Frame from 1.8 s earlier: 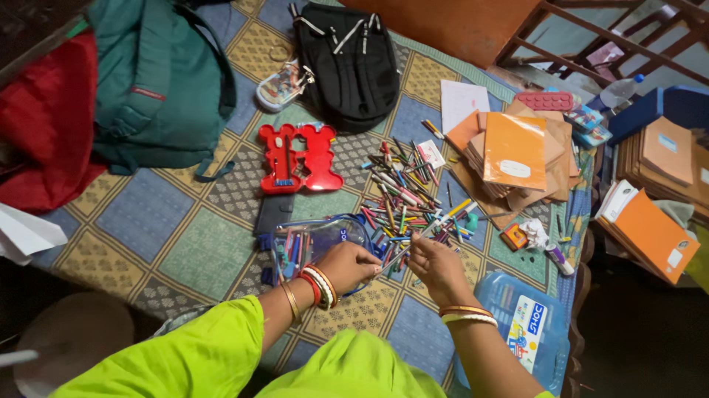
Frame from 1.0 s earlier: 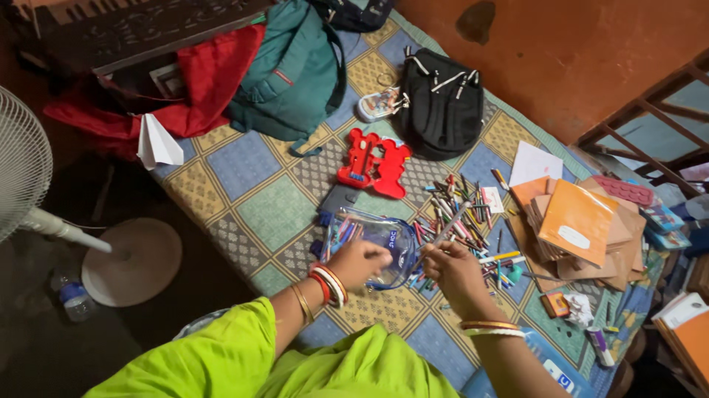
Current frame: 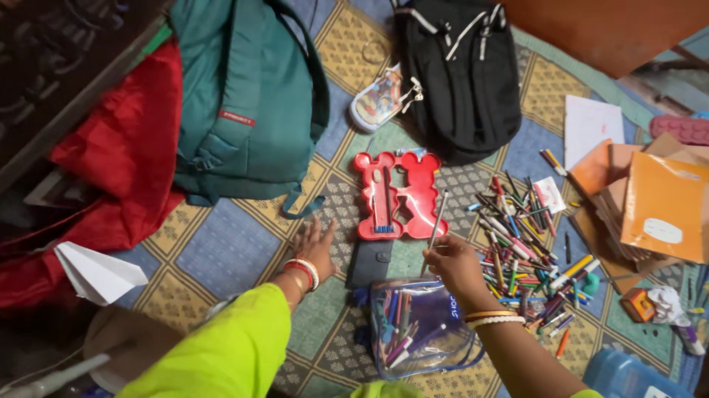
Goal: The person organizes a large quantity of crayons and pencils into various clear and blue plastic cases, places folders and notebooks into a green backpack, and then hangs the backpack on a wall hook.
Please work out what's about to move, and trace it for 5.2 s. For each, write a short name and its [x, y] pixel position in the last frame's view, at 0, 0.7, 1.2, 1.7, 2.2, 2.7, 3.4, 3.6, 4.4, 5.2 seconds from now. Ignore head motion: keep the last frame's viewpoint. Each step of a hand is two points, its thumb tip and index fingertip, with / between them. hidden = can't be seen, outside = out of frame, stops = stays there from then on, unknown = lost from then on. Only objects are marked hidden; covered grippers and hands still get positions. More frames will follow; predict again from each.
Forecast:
silver-grey pencil: [434, 232] [387, 194] [386, 197] [385, 193] [385, 191] [387, 194] stops
left hand: [338, 267]/[333, 218] [336, 283]/[333, 214] [336, 281]/[333, 214] [336, 280]/[333, 212] [337, 282]/[334, 213] [336, 282]/[333, 212] [338, 282]/[334, 211] [337, 282]/[333, 212] [334, 254]/[330, 214] [444, 323]/[452, 285]
right hand: [425, 250]/[430, 247] [389, 222]/[394, 215] [393, 220]/[395, 215] [390, 224]/[397, 221] [384, 211]/[393, 216] [387, 218]/[396, 223] [388, 231]/[406, 236] [391, 228]/[408, 236] [489, 329]/[490, 339] [505, 346]/[511, 348]

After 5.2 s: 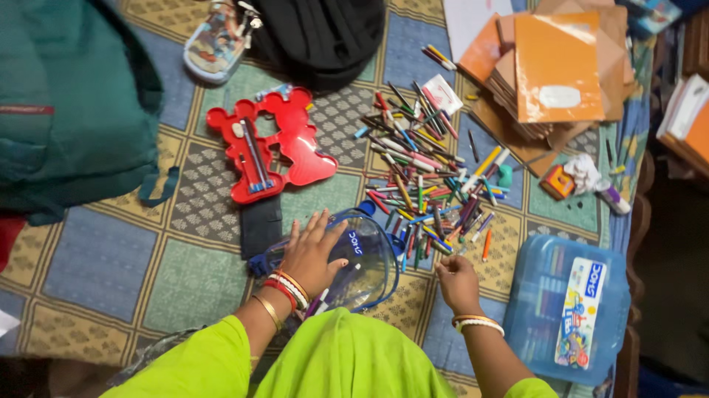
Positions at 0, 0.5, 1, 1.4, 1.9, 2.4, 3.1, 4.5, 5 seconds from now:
short red pencil: hidden hidden hidden hidden hidden [406, 249] hidden [374, 271] hidden
short green crayon: hidden hidden hidden hidden hidden hidden hidden [414, 261] [403, 247]
left hand: [345, 263]/[344, 222] [355, 274]/[358, 227] [354, 280]/[355, 230] [354, 287]/[356, 237] [348, 298]/[351, 249] [341, 297]/[340, 246] [331, 297]/[325, 247] [343, 311]/[343, 259] [338, 308]/[334, 255]
right hand: [438, 264]/[445, 264] [428, 253]/[438, 249] [408, 236]/[421, 222] [405, 254]/[412, 241] [404, 256]/[414, 246] [405, 254]/[411, 246] [399, 262]/[386, 247] [407, 271]/[417, 269] [395, 263]/[386, 258]

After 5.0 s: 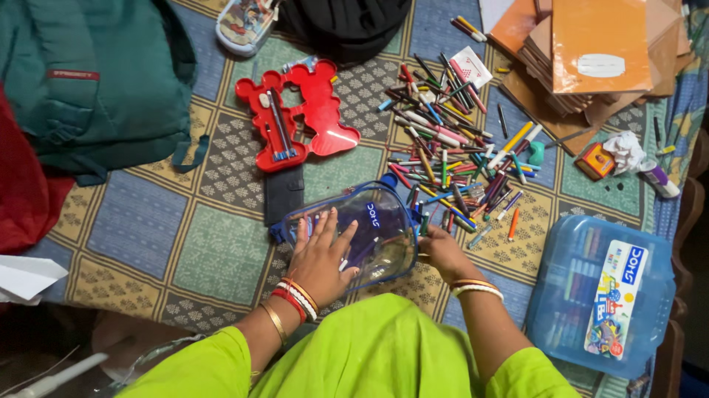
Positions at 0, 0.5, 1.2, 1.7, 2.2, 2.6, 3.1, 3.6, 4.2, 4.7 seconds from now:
clear zip pouch with blue trim: [350, 239] [350, 239] [384, 243] [520, 288] [534, 297] [543, 294] stops
short green crayon: [424, 224] [382, 235] hidden hidden hidden hidden hidden hidden hidden hidden
pair of blue and black sketch pens: hidden hidden hidden [416, 218] [416, 218] [416, 218] [416, 218] [418, 226] [454, 231] [562, 296]
left hand: [356, 274]/[354, 221] [346, 272]/[343, 220] [354, 269]/[355, 213] [398, 276]/[410, 222] [393, 276]/[397, 223] [365, 266]/[365, 214] [334, 260]/[331, 208] [331, 255]/[328, 203] [352, 259]/[356, 197] [376, 270]/[388, 206]
right hand: [416, 239]/[407, 234] [415, 241]/[403, 233] [427, 257]/[422, 253] [588, 316]/[573, 307] [598, 293]/[620, 291] [455, 253]/[462, 250] [407, 233]/[425, 223] [419, 242]/[424, 239] [442, 244]/[441, 244] [542, 306]/[539, 297]

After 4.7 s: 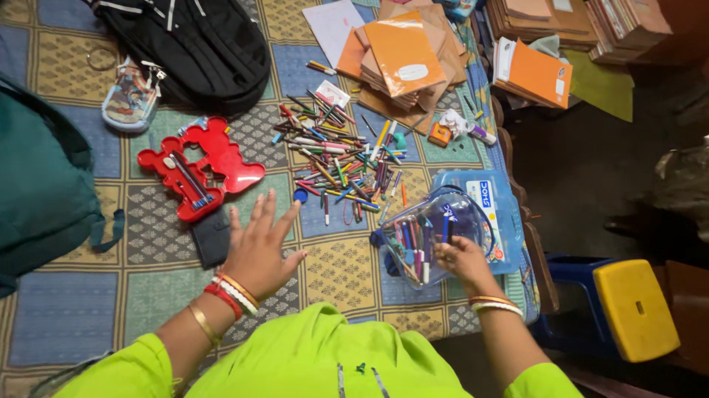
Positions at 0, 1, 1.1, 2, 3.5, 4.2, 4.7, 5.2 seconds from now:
round blue cap: [300, 196] [300, 196] [300, 196] [300, 196] [300, 196] [298, 198] [318, 200] [401, 207]
left hand: [305, 255]/[296, 204] [384, 260]/[359, 218] [383, 259]/[358, 217] [309, 259]/[288, 211] [267, 240]/[240, 204] [261, 242]/[233, 208] [270, 239]/[245, 199] [302, 250]/[283, 201]
right hand: [442, 245]/[439, 241] [479, 217]/[465, 216] [476, 217]/[462, 215] [434, 223]/[431, 220] [331, 220]/[333, 216] [307, 205]/[305, 205] [327, 210]/[326, 210] [405, 222]/[407, 221]

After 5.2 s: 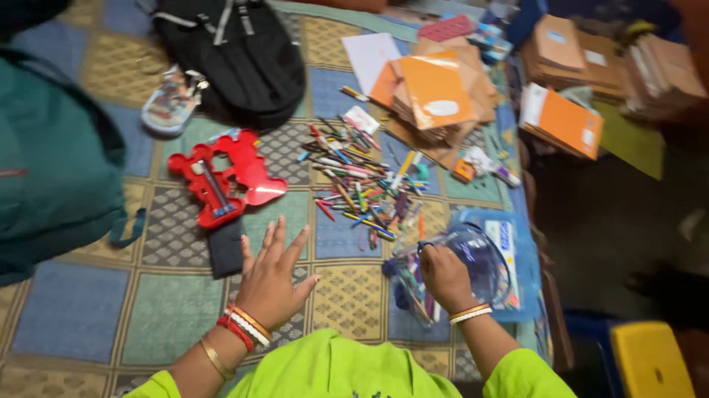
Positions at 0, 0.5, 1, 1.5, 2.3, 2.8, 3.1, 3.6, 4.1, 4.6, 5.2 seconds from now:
silver-grey pencil: [215, 186] [215, 186] [215, 186] [215, 186] [215, 186] [215, 186] [215, 186] [215, 186] [215, 186] [219, 186] [284, 238]
clear zip pouch with blue trim: [452, 272] [452, 272] [452, 272] [444, 276] [438, 271] [454, 257] stops
red mouse-shaped pencil box: [227, 178] [227, 178] [227, 178] [227, 178] [227, 178] [227, 178] [227, 178] [227, 178] [238, 181] [237, 180] [301, 232]
round blue cap: [422, 247] hidden hidden hidden [449, 267] [449, 267] hidden hidden hidden hidden hidden
thin pale pen refill: hidden hidden hidden hidden hidden [424, 246] [408, 233] [364, 219] [375, 226] [405, 241] [399, 239]
left hand: [317, 279]/[305, 227] [377, 288]/[376, 234] [417, 287]/[413, 236] [449, 306]/[432, 259] [413, 299]/[398, 251] [332, 301]/[313, 251] [298, 312]/[274, 268] [250, 260]/[218, 242] [219, 225]/[206, 233] [213, 225]/[213, 222] [279, 276]/[275, 266]
right hand: [423, 261]/[426, 261] [504, 306]/[509, 308] [519, 278]/[523, 278] [482, 266]/[489, 264] [502, 253]/[501, 247] [454, 250]/[453, 246] [417, 234]/[417, 230] [367, 233]/[368, 227] [383, 236]/[384, 231] [410, 241]/[409, 234] [404, 241]/[403, 238]

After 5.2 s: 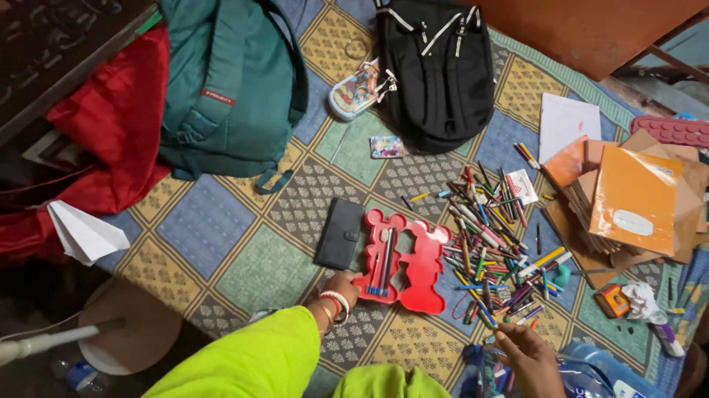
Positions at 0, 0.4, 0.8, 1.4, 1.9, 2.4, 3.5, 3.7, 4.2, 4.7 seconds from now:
thin pale pen refill: [496, 329] [498, 335] [475, 292] [440, 226] hidden hidden hidden hidden hidden hidden
short yellow crayon: [419, 197] [419, 197] [419, 197] [419, 197] [412, 197] [406, 196] [360, 171] [381, 191] hidden hidden
thin grey pen refill: [340, 144] [340, 144] [340, 144] [340, 144] [340, 144] [340, 144] [346, 171] [368, 190] [497, 329] outside
left hand: [359, 287]/[359, 275] [330, 249]/[321, 228] [311, 260]/[304, 198] [313, 261]/[304, 197] [312, 259]/[302, 194] [311, 262]/[303, 203] [312, 261]/[302, 196] [314, 261]/[303, 194] [302, 238]/[304, 202] [369, 314]/[368, 274]
right hand: [501, 335]/[501, 330] [500, 344]/[500, 339] [488, 334]/[489, 330] [430, 225]/[434, 220] [429, 213]/[427, 207] [407, 208]/[416, 200] [350, 179]/[351, 185] [371, 200]/[373, 206] [490, 332]/[490, 341] outside

